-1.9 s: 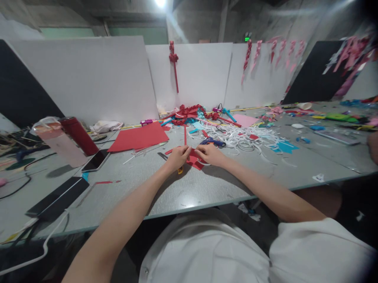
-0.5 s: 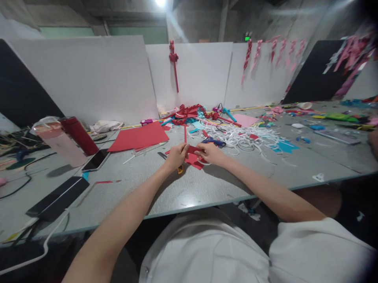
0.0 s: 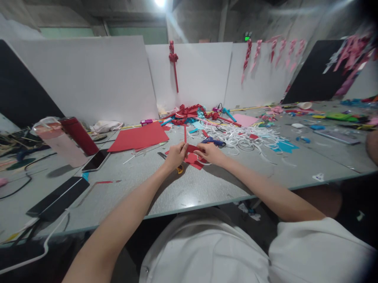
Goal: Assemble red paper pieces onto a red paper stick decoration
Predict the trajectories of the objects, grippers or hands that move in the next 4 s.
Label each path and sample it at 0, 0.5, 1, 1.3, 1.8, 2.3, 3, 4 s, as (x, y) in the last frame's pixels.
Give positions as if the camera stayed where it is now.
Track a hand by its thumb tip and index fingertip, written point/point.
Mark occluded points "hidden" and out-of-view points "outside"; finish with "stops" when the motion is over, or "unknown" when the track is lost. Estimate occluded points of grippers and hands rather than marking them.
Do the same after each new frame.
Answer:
left hand: (188, 144)/(188, 153) (192, 148)/(190, 152) (193, 152)/(192, 154) stops

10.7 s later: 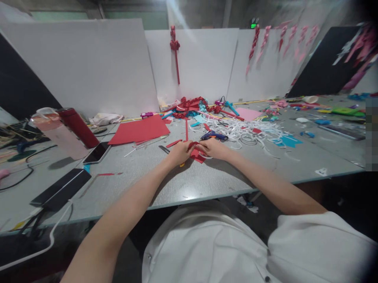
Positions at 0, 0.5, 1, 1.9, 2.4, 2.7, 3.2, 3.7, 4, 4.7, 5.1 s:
left hand: (195, 146)/(197, 147) (194, 148)/(197, 147) (195, 146)/(197, 147) (196, 144)/(196, 147) (191, 138)/(191, 145) (190, 136)/(190, 143) (191, 137)/(191, 144) (191, 138)/(191, 145) (192, 140)/(192, 146) (194, 143)/(193, 148) (194, 145)/(193, 149)

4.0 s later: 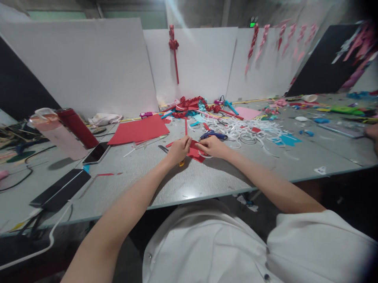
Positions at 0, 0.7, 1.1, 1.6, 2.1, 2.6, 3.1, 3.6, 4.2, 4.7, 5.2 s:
left hand: (192, 140)/(191, 146) (193, 143)/(193, 148) (194, 144)/(193, 148) (194, 145)/(193, 149) (195, 148)/(193, 152) stops

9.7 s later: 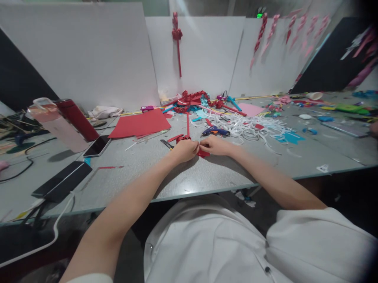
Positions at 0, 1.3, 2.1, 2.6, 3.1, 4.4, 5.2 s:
small folded red paper strip: (199, 146) (198, 142) (196, 136) (188, 131) (190, 133) (197, 140) (198, 137)
curled white tape strip: hidden hidden (205, 151) (204, 150) (200, 141) (202, 143) (203, 143)
left hand: (198, 146)/(195, 149) (196, 143)/(195, 144) (192, 131)/(193, 138) (182, 130)/(184, 134) (185, 134)/(183, 136) (195, 140)/(196, 140) (197, 139)/(196, 140)
right hand: (200, 148)/(207, 153) (200, 144)/(202, 146) (201, 137)/(202, 139) (202, 144)/(207, 146) (202, 143)/(204, 144) (201, 137)/(201, 139) (201, 134)/(199, 135)

